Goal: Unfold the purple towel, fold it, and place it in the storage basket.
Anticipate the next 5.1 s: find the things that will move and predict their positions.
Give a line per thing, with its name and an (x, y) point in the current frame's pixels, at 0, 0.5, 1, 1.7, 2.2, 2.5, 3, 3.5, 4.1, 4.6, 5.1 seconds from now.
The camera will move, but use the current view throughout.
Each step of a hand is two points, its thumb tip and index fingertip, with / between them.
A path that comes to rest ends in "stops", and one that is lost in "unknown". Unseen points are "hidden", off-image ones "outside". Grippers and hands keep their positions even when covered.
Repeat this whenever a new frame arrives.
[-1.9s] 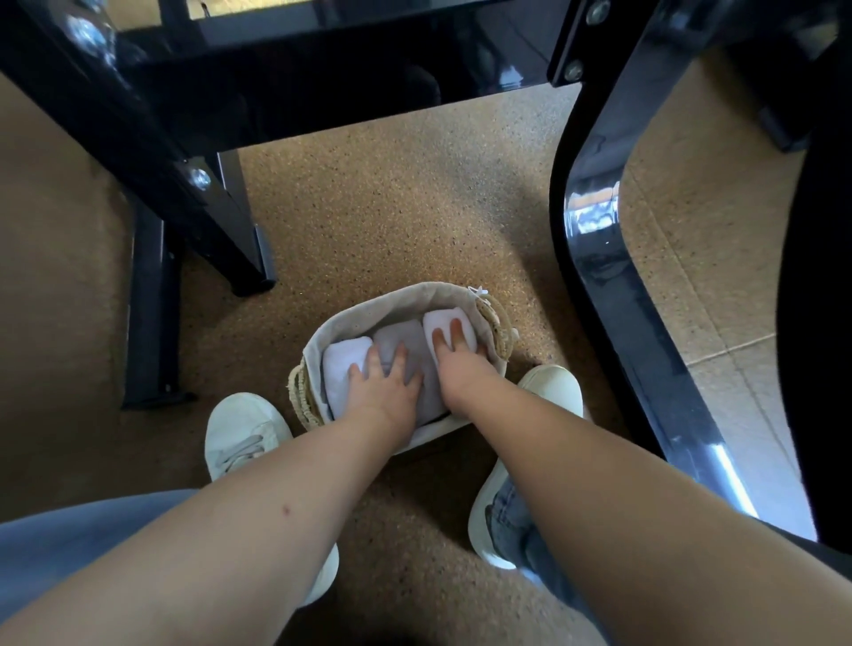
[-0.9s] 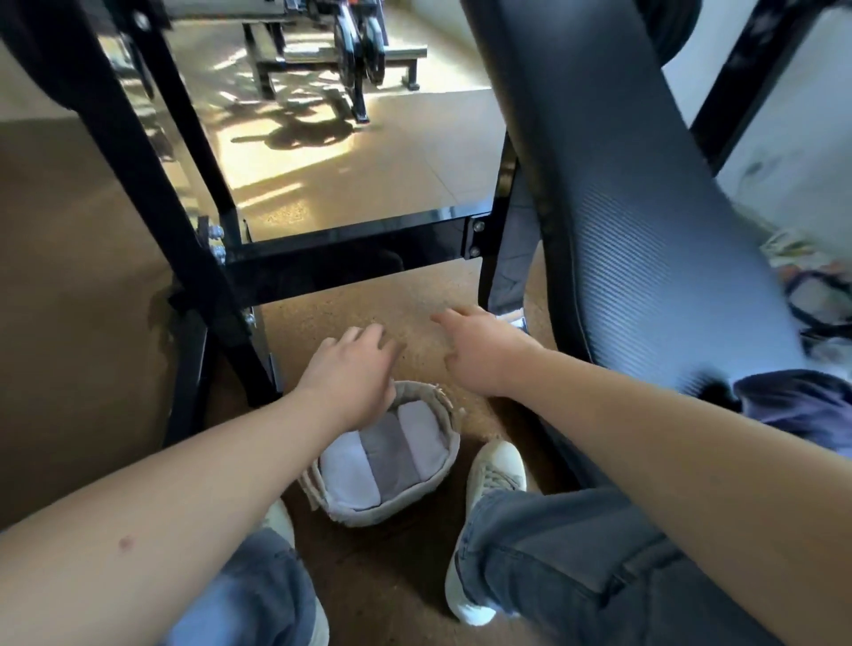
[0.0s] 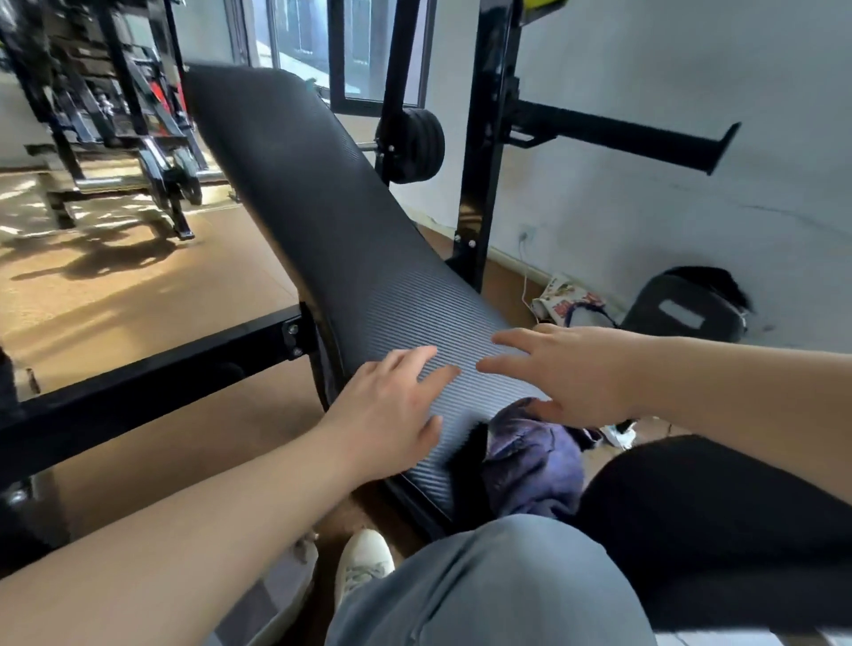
purple towel: (532, 456) (537, 459) (531, 446) (533, 427) (527, 426) (497, 398) (549, 415) (496, 368) (493, 376) (500, 393) (489, 381)
left hand: (439, 417)/(450, 363) (512, 443)/(513, 405) (499, 388)/(512, 383) (440, 336)/(457, 322) (526, 360)/(527, 336) (469, 305)/(459, 289) (547, 395)/(522, 320) (479, 359)/(424, 309) (475, 324)/(479, 325) (518, 347)/(503, 269) (420, 281)/(445, 275)
right hand: (520, 400)/(471, 351) (565, 441)/(510, 409) (567, 404)/(509, 358) (568, 410)/(572, 411) (522, 327)/(511, 303) (538, 435)/(534, 419) (529, 319)/(509, 291) (544, 333)/(507, 312) (503, 341)/(487, 309) (506, 306)/(492, 254) (542, 363)/(539, 354)

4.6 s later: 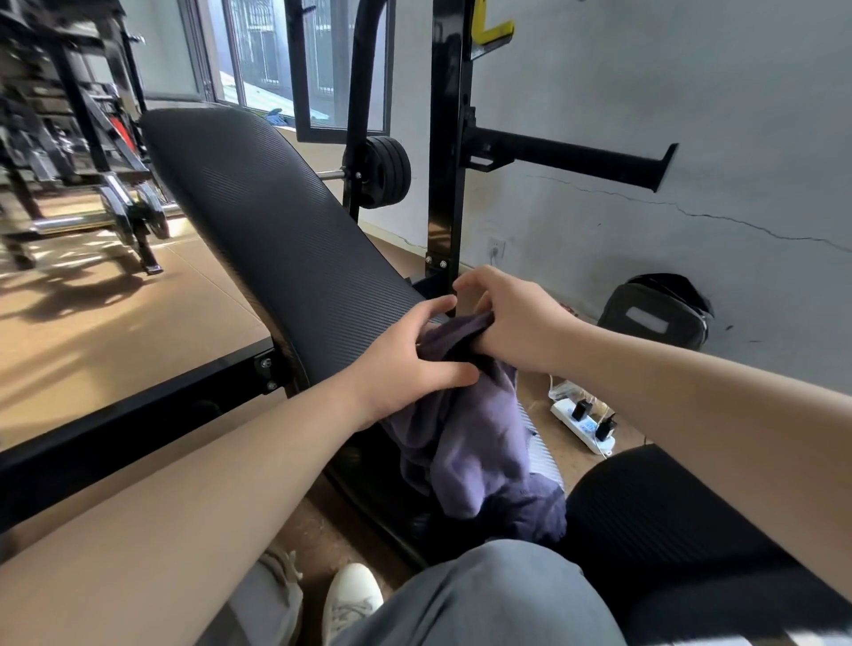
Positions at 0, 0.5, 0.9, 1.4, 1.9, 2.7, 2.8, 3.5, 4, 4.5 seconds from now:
purple towel: (463, 424) (453, 411) (438, 386) (410, 373) (391, 330) (396, 166) (400, 176) (355, 280) (335, 298) (323, 286)
left hand: (479, 376)/(462, 300) (383, 315)/(406, 309) (313, 301)/(333, 293) (255, 274)/(258, 267) (173, 168)/(172, 162) unknown
right hand: (467, 334)/(452, 285) (506, 387)/(503, 378) (518, 332)/(520, 345) (538, 276)/(525, 263) (554, 180)/(548, 143) outside outside (476, 34)/(464, 10) (383, 136)/(375, 124) (333, 169)/(336, 136)

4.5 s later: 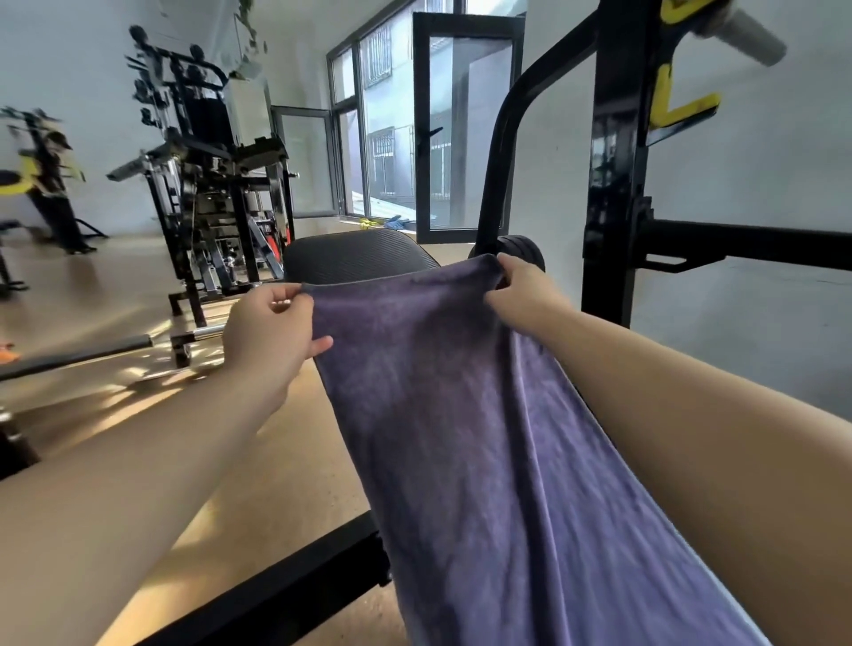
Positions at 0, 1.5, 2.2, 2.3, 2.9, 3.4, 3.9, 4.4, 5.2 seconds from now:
purple towel: (486, 466) (511, 486) (503, 488) (505, 488) (522, 514) (521, 507) (508, 504) (573, 574) (598, 607)
left hand: (300, 294)/(298, 284) (360, 360)/(359, 324) outside/(624, 613) outside outside outside outside outside outside
right hand: (498, 295)/(499, 252) (524, 350)/(530, 341) (744, 607)/(714, 550) (770, 637)/(737, 584) outside outside outside outside outside

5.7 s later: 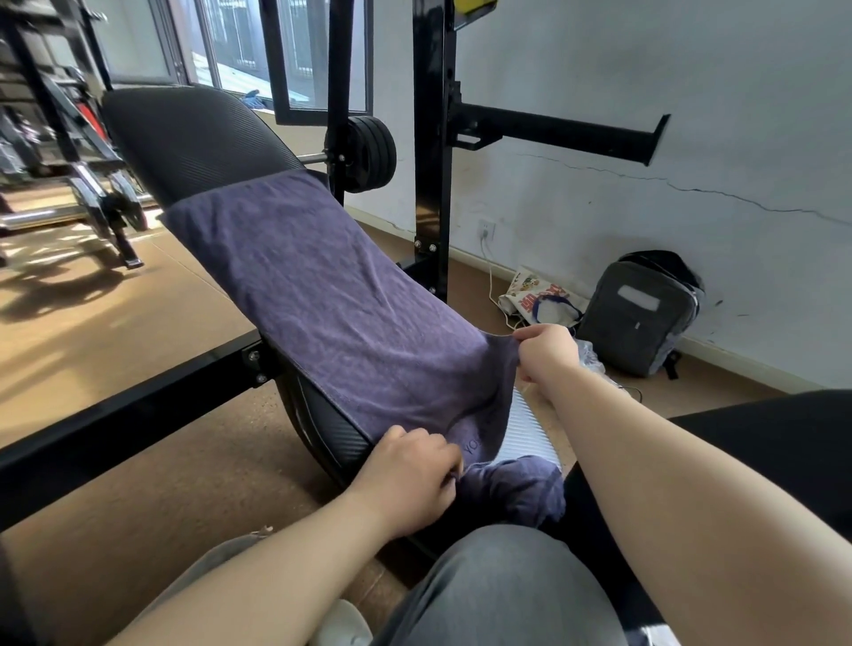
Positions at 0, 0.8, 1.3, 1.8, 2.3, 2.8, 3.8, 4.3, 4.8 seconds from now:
purple towel: (359, 322) (332, 288) (314, 259) (306, 258) (307, 277) (302, 254) (114, 272) (61, 421) (117, 487)
left hand: (449, 484)/(446, 476) (291, 278)/(293, 285) (190, 210)/(198, 212) (149, 192)/(154, 193) (172, 206)/(179, 207) (156, 187)/(157, 185) outside outside outside
right hand: (529, 354)/(508, 334) (481, 242)/(471, 242) (396, 153)/(388, 153) (333, 143)/(326, 146) (316, 179)/(318, 184) (333, 145)/(330, 139) (254, 113)/(252, 113) (199, 288)/(196, 288) (209, 373)/(205, 370)

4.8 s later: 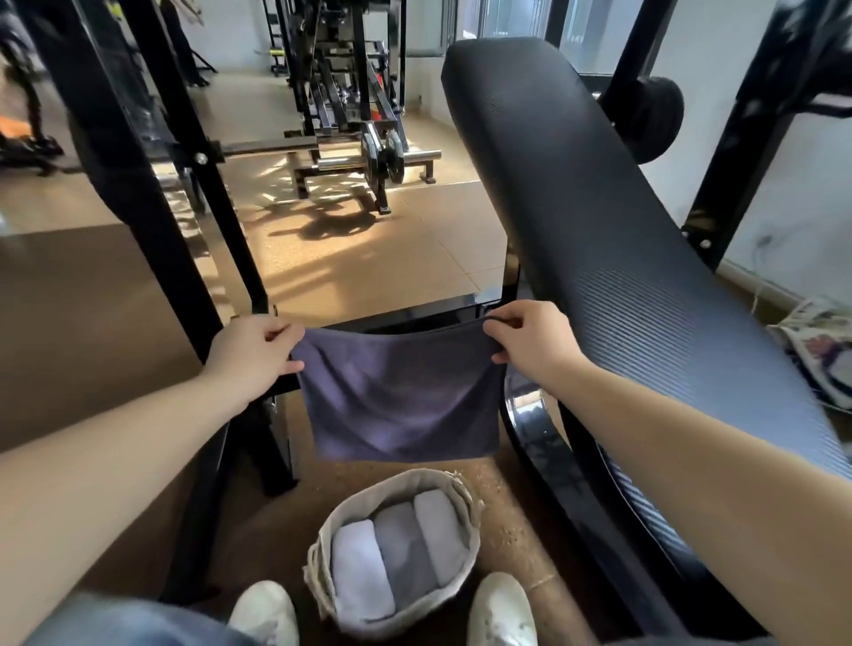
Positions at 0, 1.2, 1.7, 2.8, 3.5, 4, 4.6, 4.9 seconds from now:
purple towel: (402, 393) (464, 432) (458, 444) (447, 433) (437, 432) (437, 433) (433, 425) (433, 426)
left hand: (300, 323)/(307, 327) (466, 354)/(465, 356) (455, 346)/(458, 355) (400, 402)/(408, 384) (393, 380)/(419, 365) (400, 397)/(392, 372) (401, 389)/(406, 352) (400, 408)/(405, 360)
right hand: (490, 319)/(486, 315) (478, 357)/(475, 353) (457, 367)/(460, 351) (477, 368)/(469, 361) (483, 370)/(475, 365) (472, 400)/(486, 358) (475, 401)/(462, 363) (475, 404)/(454, 369)

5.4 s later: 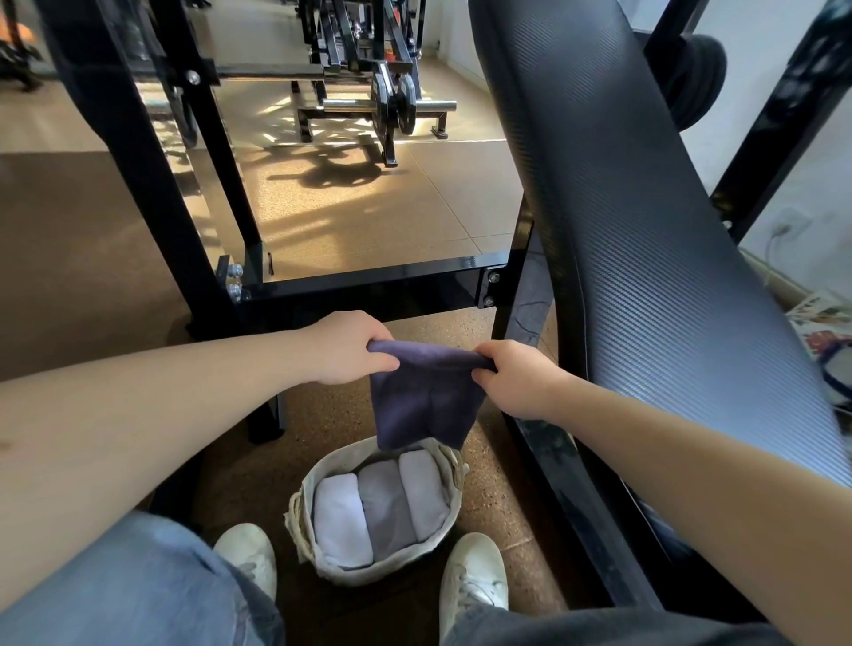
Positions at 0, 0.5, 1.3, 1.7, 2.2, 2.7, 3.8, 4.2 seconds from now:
purple towel: (426, 390) (430, 371) (432, 373) (433, 370) (429, 363) (428, 358) (428, 357) (418, 367)
left hand: (399, 357)/(395, 361) (390, 315)/(389, 326) (396, 357)/(412, 305) (361, 367)/(371, 337) (387, 332)/(389, 329) (379, 316)/(395, 317) unknown
right hand: (477, 364)/(465, 362) (480, 324)/(472, 327) (470, 357)/(468, 309) (478, 359)/(470, 322) (479, 334)/(475, 327) (476, 344)/(481, 294) (466, 364)/(461, 335) (447, 391)/(449, 344)

